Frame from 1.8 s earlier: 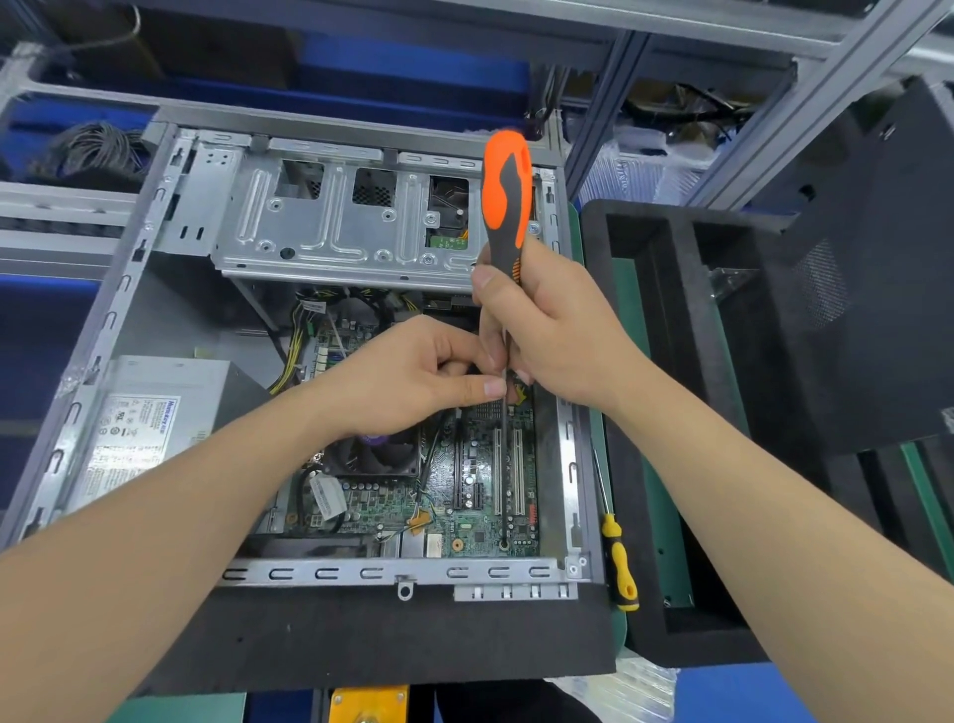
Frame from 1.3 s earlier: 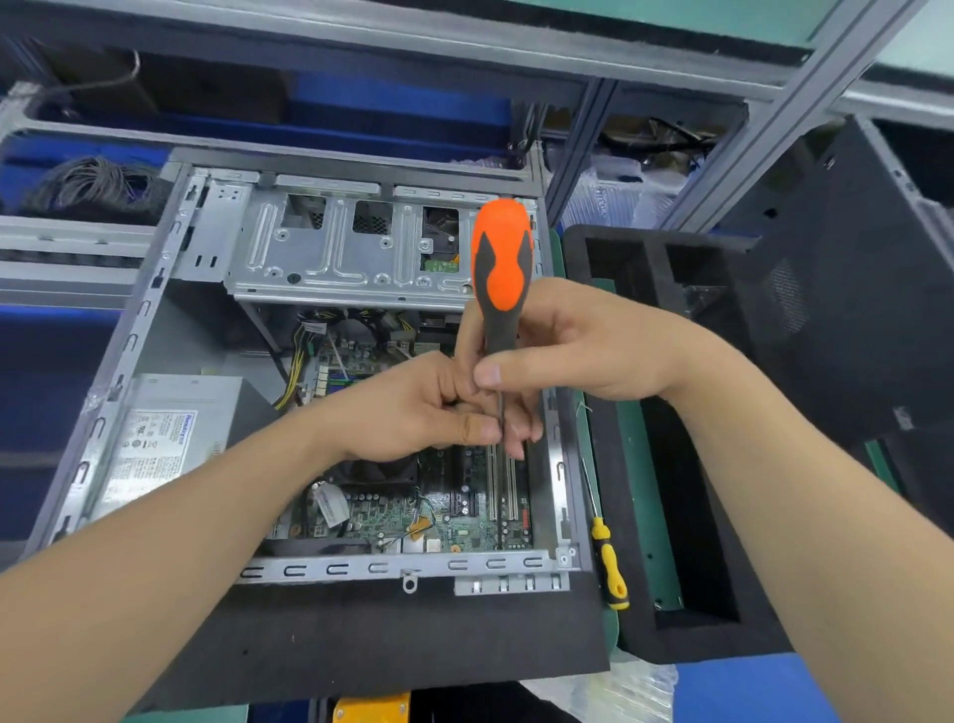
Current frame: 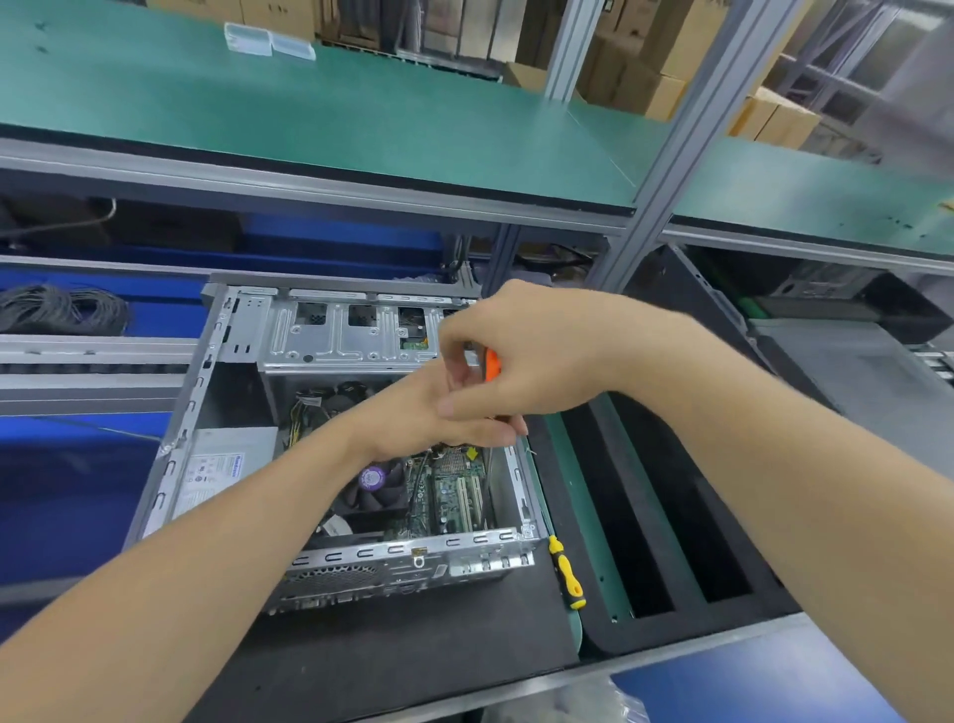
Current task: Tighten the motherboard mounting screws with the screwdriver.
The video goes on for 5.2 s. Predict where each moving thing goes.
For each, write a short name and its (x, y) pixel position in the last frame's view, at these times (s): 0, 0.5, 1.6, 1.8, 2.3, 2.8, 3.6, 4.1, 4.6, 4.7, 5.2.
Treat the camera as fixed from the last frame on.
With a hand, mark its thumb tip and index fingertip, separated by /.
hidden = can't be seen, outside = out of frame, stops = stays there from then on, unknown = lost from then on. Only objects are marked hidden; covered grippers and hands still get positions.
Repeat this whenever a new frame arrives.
orange and black screwdriver: (492, 376) (496, 386) (507, 413) (509, 405) (501, 406) (498, 420) (434, 379) (395, 374) (418, 327) (427, 308) (468, 226)
left hand: (508, 437)/(512, 427) (515, 438)/(521, 414) (501, 437)/(534, 416) (518, 448)/(490, 424) (507, 431)/(527, 410) (505, 450)/(457, 419) (460, 472)/(468, 460) (434, 472)/(451, 465) (442, 477)/(450, 472) (447, 481)/(455, 472) (474, 466)/(472, 457)
right hand: (438, 405)/(467, 387) (475, 403)/(482, 398) (536, 403)/(482, 415) (490, 432)/(477, 407) (500, 398)/(479, 392) (422, 359)/(505, 352) (399, 390)/(427, 388) (394, 362)/(380, 338) (417, 314)/(405, 294) (425, 291)/(414, 273) (467, 204)/(459, 183)

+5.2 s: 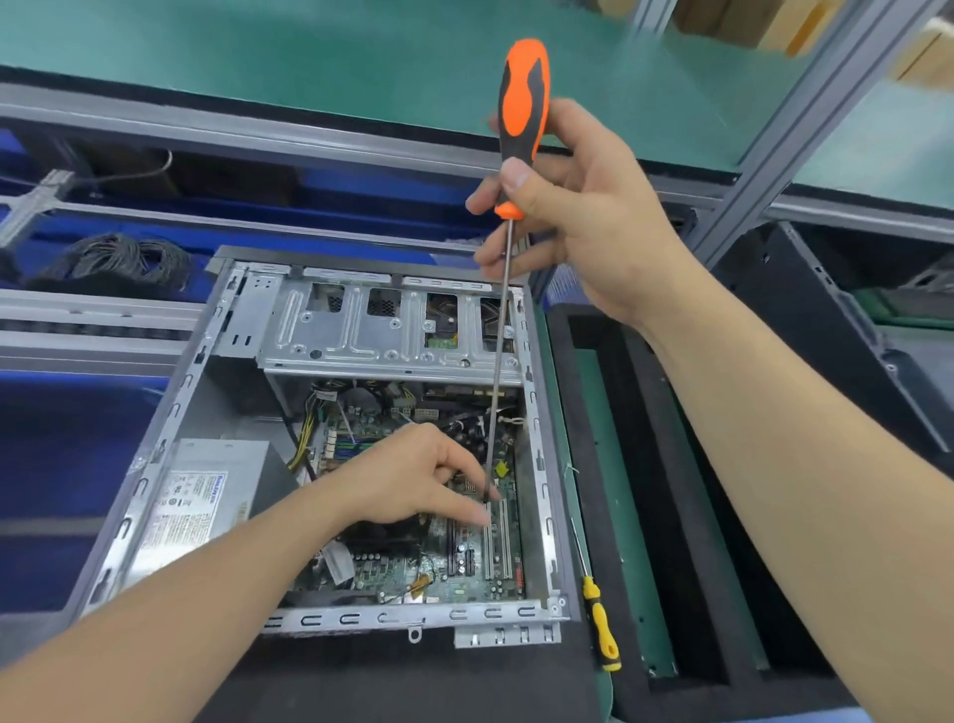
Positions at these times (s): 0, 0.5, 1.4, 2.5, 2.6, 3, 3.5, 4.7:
orange and black screwdriver: (510, 206) (540, 244) (554, 344) (539, 335) (538, 335) (534, 336) (538, 333) (488, 338)
left hand: (497, 512)/(497, 494) (430, 448)/(428, 452) (411, 416)/(431, 411) (426, 420)/(440, 409) (426, 420)/(440, 409) (426, 420)/(440, 408) (424, 419)/(441, 409) (479, 390)/(494, 384)
right hand: (508, 175)/(502, 142) (534, 217)/(552, 173) (549, 327)/(590, 301) (531, 316)/(570, 289) (531, 314)/(568, 289) (529, 316)/(565, 290) (534, 312)/(568, 287) (480, 342)/(478, 302)

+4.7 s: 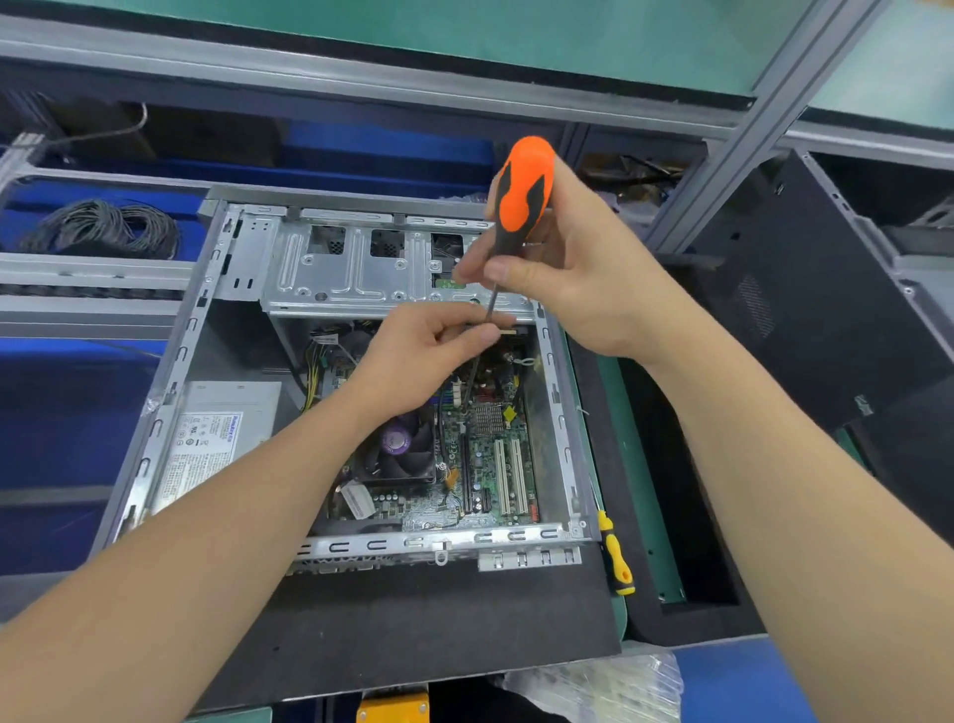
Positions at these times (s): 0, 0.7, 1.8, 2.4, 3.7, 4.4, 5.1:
orange and black screwdriver: (502, 265) (503, 275) (508, 230) (489, 217) (498, 243) (488, 217) (502, 260)
left hand: (492, 324)/(507, 318) (504, 300)/(508, 299) (536, 263)/(516, 251) (545, 285)/(512, 268) (542, 273)/(504, 268) (526, 276)/(503, 260) (517, 297)/(458, 283)
right hand: (496, 265)/(494, 219) (475, 220)/(517, 217) (497, 223)/(505, 206) (421, 222)/(481, 220) (478, 215)/(492, 205) (424, 207)/(484, 213) (509, 242)/(465, 250)

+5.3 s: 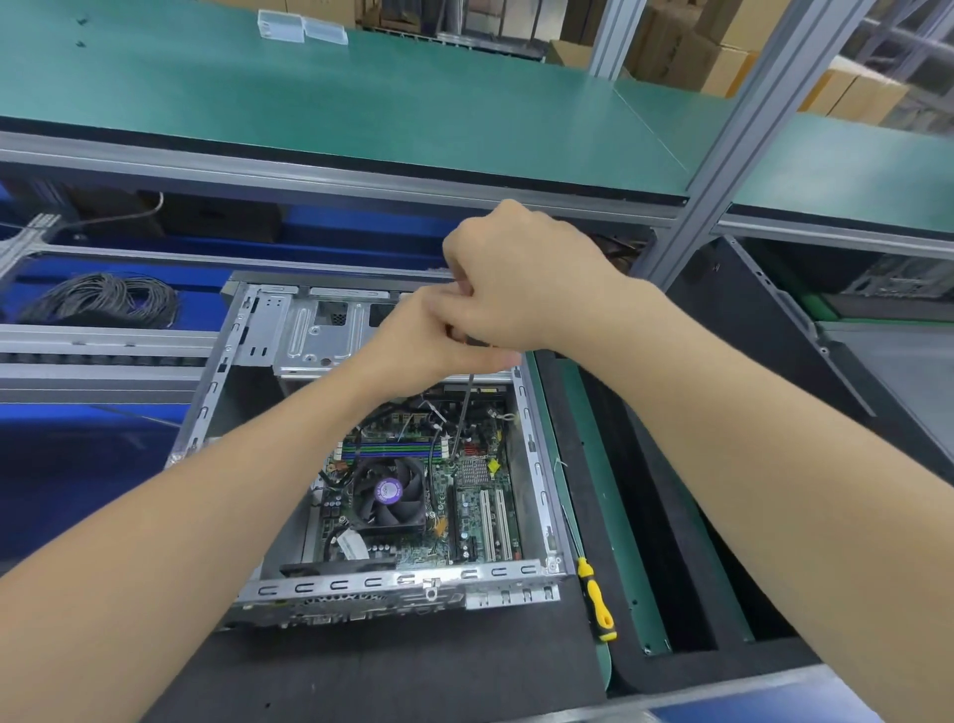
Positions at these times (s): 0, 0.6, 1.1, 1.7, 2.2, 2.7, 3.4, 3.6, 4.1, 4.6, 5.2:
orange and black screwdriver: (473, 340) (481, 335) (470, 341) (484, 325) (531, 286) (557, 278) (519, 336) (518, 342) (536, 339) stops
left hand: (515, 355)/(483, 339) (488, 363)/(431, 349) (513, 355)/(479, 342) (437, 423)/(450, 422) (453, 454)/(451, 437) (442, 421)/(438, 437) (455, 455)/(478, 449) (441, 451)/(487, 436) (469, 430)/(505, 429) stops
right hand: (440, 287)/(478, 290) (501, 319)/(450, 325) (441, 275)/(463, 270) (460, 320)/(475, 347) (504, 275)/(508, 315) (535, 266)/(536, 304) (499, 329)/(523, 352) (497, 333)/(518, 354) (517, 328)/(532, 354) stops

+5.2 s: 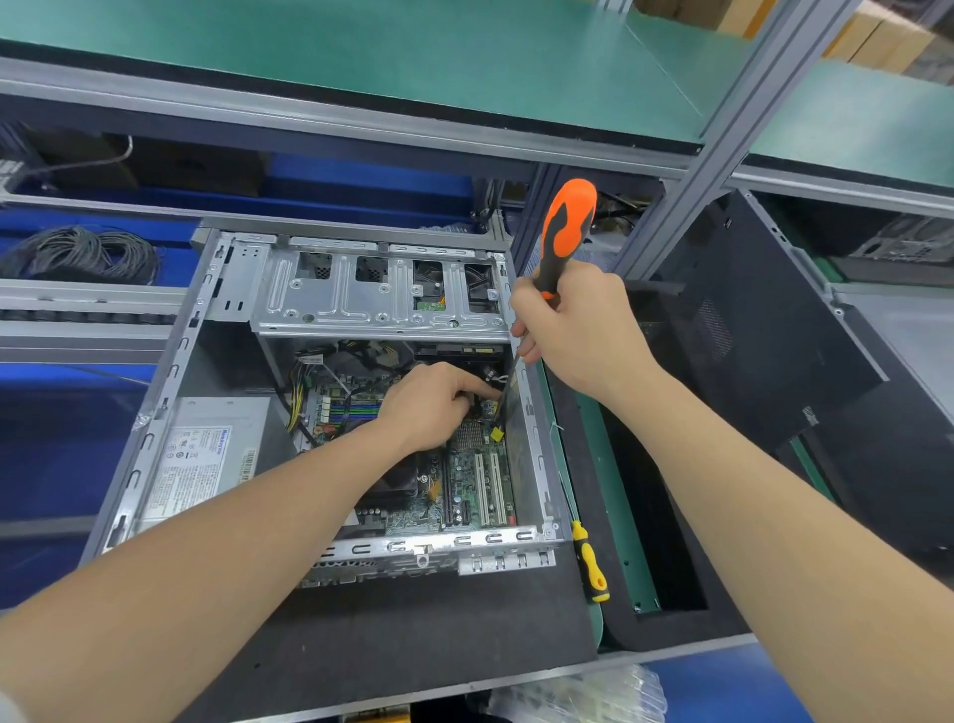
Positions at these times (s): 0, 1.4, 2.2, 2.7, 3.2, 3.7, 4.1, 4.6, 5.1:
orange and black screwdriver: (544, 291) (532, 294) (524, 247) (543, 289) (514, 249) (511, 282) (509, 289) (503, 290) (530, 233)
left hand: (460, 392)/(500, 390) (526, 349)/(521, 353) (565, 311)/(537, 293) (554, 312)/(546, 302) (560, 316)/(518, 295) (526, 328)/(531, 332) (535, 348)/(504, 337) (462, 402)/(464, 395) (467, 420)/(459, 400)
right hand: (524, 279)/(532, 306) (503, 227)/(533, 237) (483, 229)/(524, 240) (555, 258)/(532, 268) (477, 225)/(512, 221) (496, 275)/(491, 245) (483, 295)/(505, 305) (478, 287)/(509, 314) (500, 231)/(521, 270)

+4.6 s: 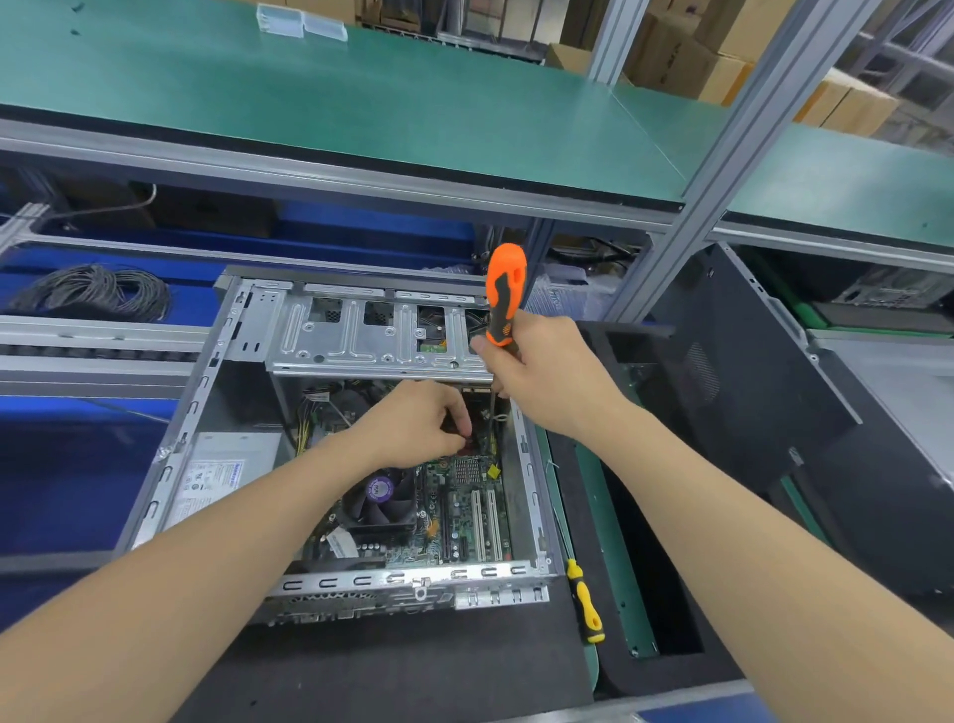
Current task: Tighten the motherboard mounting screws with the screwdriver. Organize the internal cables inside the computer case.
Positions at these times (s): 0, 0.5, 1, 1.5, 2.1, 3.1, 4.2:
orange and black screwdriver: (499, 337) (523, 289) (537, 275) (537, 291) (520, 296) (541, 599) (541, 599)
yellow and black screwdriver: (575, 575) (575, 575) (575, 575) (575, 575) (575, 575) hidden (564, 601)
left hand: (460, 440)/(462, 434) (465, 457)/(458, 438) (468, 442)/(456, 443) (397, 425)/(401, 428) (403, 424)/(417, 413) (550, 529)/(554, 507) (573, 477)/(588, 460)
right hand: (477, 335)/(505, 359) (496, 287)/(515, 320) (508, 270)/(520, 307) (512, 279)/(531, 317) (488, 293)/(491, 321) (565, 577)/(537, 569) (545, 569)/(562, 576)

